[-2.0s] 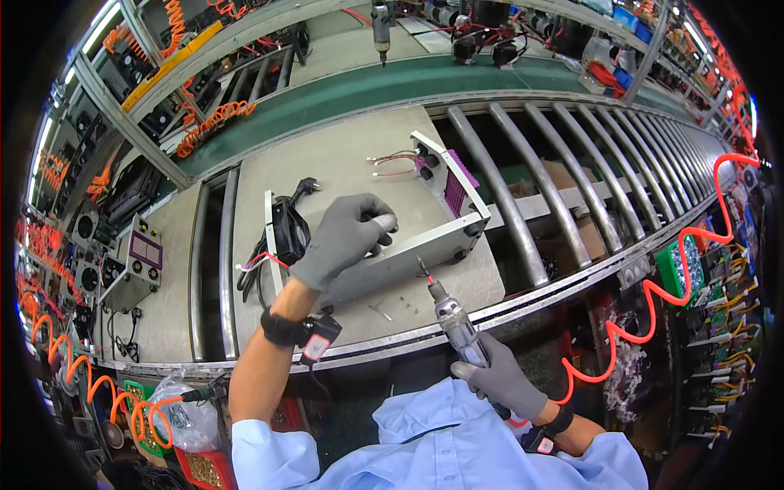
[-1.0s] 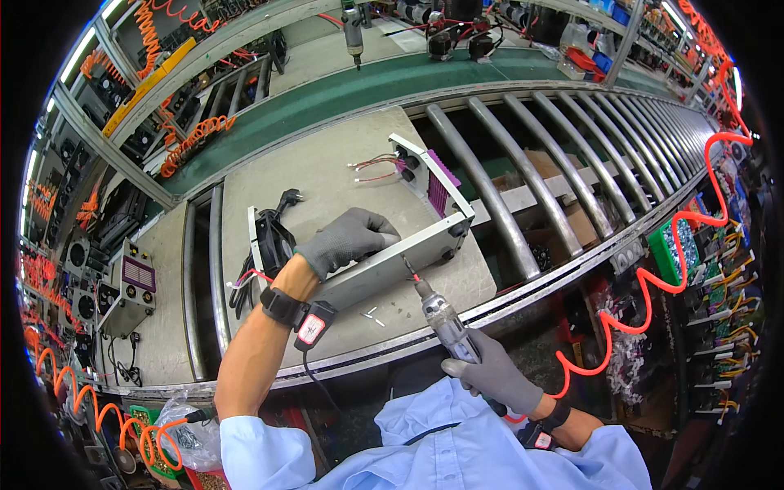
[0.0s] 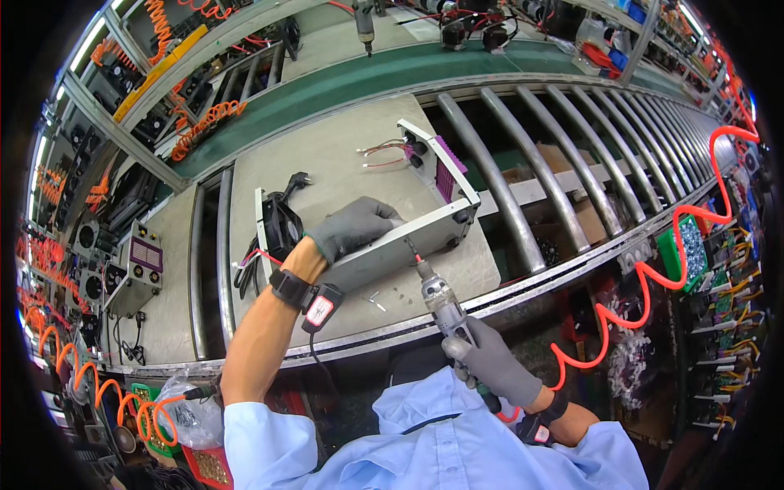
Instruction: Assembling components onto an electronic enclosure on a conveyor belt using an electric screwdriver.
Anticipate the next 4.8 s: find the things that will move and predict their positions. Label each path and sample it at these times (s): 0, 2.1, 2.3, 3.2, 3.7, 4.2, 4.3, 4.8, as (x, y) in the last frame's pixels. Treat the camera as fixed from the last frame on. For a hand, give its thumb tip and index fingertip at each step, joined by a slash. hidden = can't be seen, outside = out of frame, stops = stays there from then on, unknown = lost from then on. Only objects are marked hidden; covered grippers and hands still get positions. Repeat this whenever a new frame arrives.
silver power screwdriver with red coiled hose: (447, 311) (465, 341) (465, 339) (471, 322) (456, 322) (452, 318) (450, 319) (445, 320)
left hand: (399, 229)/(401, 233) (409, 281)/(417, 286) (409, 279)/(417, 281) (417, 275)/(418, 269) (388, 283)/(386, 277) (370, 198)/(368, 205) (377, 200)/(375, 208) (402, 248)/(403, 252)
right hand: (445, 341)/(450, 342) (470, 370)/(471, 358) (471, 369)/(469, 362) (471, 351)/(473, 345) (455, 346)/(458, 340) (451, 343)/(453, 338) (449, 344)/(453, 340) (444, 346)/(449, 342)

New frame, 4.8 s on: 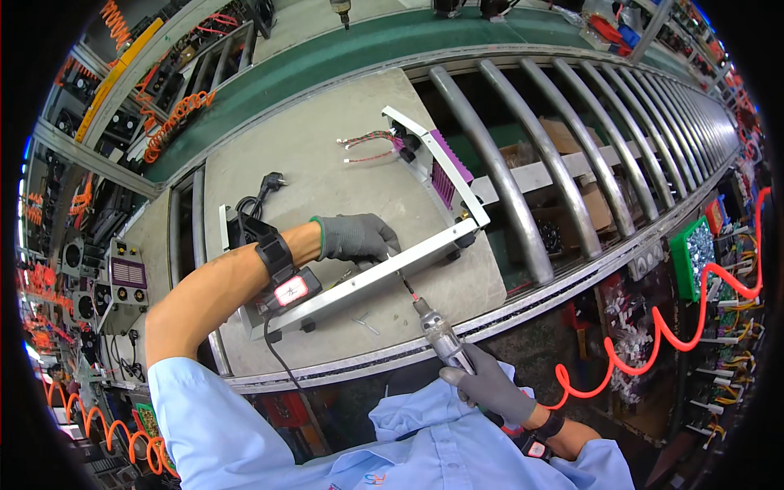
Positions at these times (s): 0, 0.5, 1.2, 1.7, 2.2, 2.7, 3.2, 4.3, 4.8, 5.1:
silver power screwdriver with red coiled hose: (443, 341) (442, 341) (446, 340) (468, 340) (465, 361) (455, 363) (466, 363) (432, 366) (404, 369) (400, 370)
left hand: (393, 260)/(395, 263) (392, 268)/(392, 274) (399, 264)/(398, 262) (403, 330)/(402, 321) (395, 327)/(393, 319) (383, 329)/(381, 318) (401, 318)/(400, 319) (367, 327)/(364, 319) (330, 351)/(330, 341) (284, 297)/(289, 294)
right hand: (442, 374)/(447, 362) (442, 373)/(447, 367) (443, 369)/(450, 363) (466, 372)/(471, 360) (465, 393)/(471, 376) (455, 396)/(463, 377) (465, 398)/(472, 378) (434, 403)/(442, 386) (407, 408)/(414, 385) (402, 410)/(410, 388)

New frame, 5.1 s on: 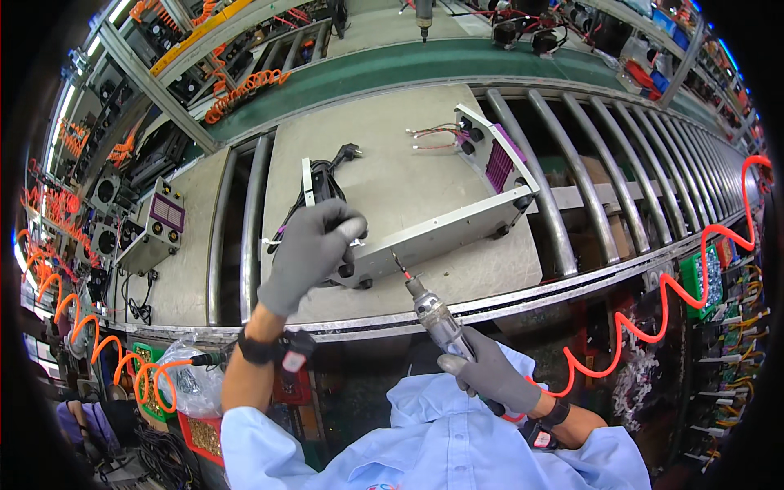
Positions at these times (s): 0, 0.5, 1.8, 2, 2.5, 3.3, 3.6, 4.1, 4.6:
silver power screwdriver with red coiled hose: (441, 325) (432, 329) (456, 332) (494, 327) (479, 342) (470, 351) (476, 339) (461, 329) (442, 331)
left hand: (360, 225)/(362, 227) (387, 234)/(383, 241) (402, 225)/(398, 221) (443, 283)/(442, 274) (429, 293)/(430, 291) (418, 302)/(424, 306) (426, 291)/(427, 289) (407, 299)/(409, 291) (388, 204)/(383, 214)
right hand: (439, 362)/(445, 348) (431, 362)/(435, 355) (452, 364)/(457, 357) (491, 356)/(494, 349) (482, 375)/(486, 362) (481, 384)/(483, 373) (479, 372)/(483, 360) (462, 359)/(466, 348) (438, 355)/(443, 350)

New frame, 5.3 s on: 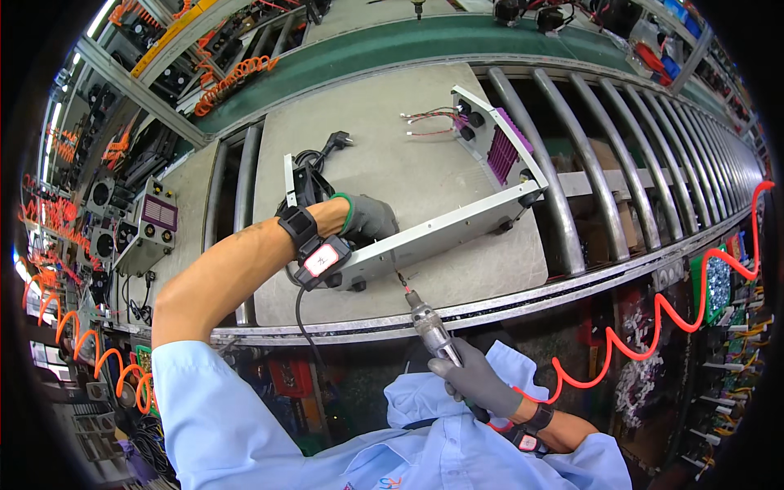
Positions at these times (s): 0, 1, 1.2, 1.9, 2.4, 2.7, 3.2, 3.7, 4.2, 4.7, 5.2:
silver power screwdriver with red coiled hose: (435, 336) (428, 331) (427, 332) (443, 355) (445, 361) (447, 357) (450, 356) (445, 351) (443, 335) (439, 333) (433, 329)
left hand: (389, 249)/(394, 246) (375, 253)/(381, 247) (374, 252)/(376, 247) (390, 192)/(388, 196) (369, 314)/(378, 309) (381, 310)/(391, 311) (387, 296)/(399, 304) (387, 287)/(398, 290) (389, 299)/(394, 302) (345, 238)/(355, 228) (395, 214)/(386, 222)
right hand: (432, 364)/(438, 359) (428, 359)/(432, 358) (427, 361)/(431, 358) (449, 385)/(455, 379) (449, 391)/(456, 381) (454, 393)/(461, 380) (456, 395)/(462, 376) (449, 384)/(453, 373) (444, 365)/(449, 361) (438, 363)/(444, 357) (434, 362)/(438, 358)

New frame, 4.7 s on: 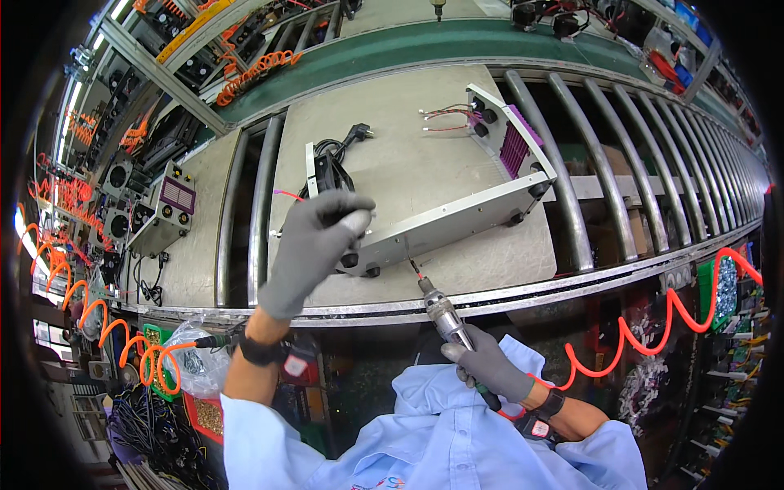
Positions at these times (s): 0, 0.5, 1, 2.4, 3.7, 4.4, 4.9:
gray metal enclosure with fan and purple panel: (432, 229) (432, 229) (435, 235) (439, 222) (439, 222) (437, 222) (433, 261)
silver power screwdriver with red coiled hose: (447, 321) (441, 317) (441, 320) (504, 341) hidden hidden hidden
left hand: (362, 216)/(371, 209) (410, 201)/(401, 209) (407, 243)/(405, 245) (437, 263)/(431, 252) (200, 396)/(197, 393) (262, 365)/(258, 358) (341, 283)/(321, 282)
right hand: (445, 350)/(451, 346) (441, 349)/(445, 347) (440, 349)/(445, 348) (509, 381)/(512, 351) (658, 222)/(662, 221) (527, 131)/(516, 117) (546, 242)/(569, 212)

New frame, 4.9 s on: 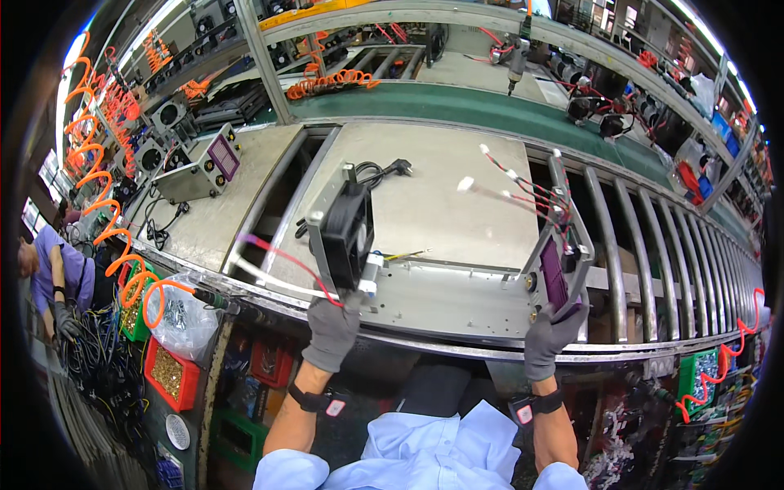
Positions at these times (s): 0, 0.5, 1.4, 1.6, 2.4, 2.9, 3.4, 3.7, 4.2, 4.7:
gray metal enclosure with fan and purple panel: (451, 294) (417, 268) (488, 268) (475, 278) (471, 272) (472, 274) (486, 268) stops
green circuit board with blue capacitors: (169, 470) (169, 470) (167, 465) (160, 462) (490, 274) (476, 273) (472, 273) (476, 273) (476, 274) (477, 267)
left hand: (360, 290)/(340, 283) (345, 294)/(326, 287) (167, 455)/(158, 463) (158, 455)/(149, 460) (475, 288)/(490, 264) (465, 282)/(480, 262) (464, 280)/(479, 258) (471, 285)/(480, 258) (475, 309)/(483, 268) (473, 331)/(472, 291)
right hand: (551, 304)/(577, 282) (508, 294)/(541, 274) (570, 290)/(577, 285) (556, 302)/(568, 287) (545, 311)/(558, 289) (542, 310)/(552, 295) (555, 328)/(572, 309) (517, 310)/(510, 285) (510, 317)/(504, 286) (543, 330)/(533, 298)

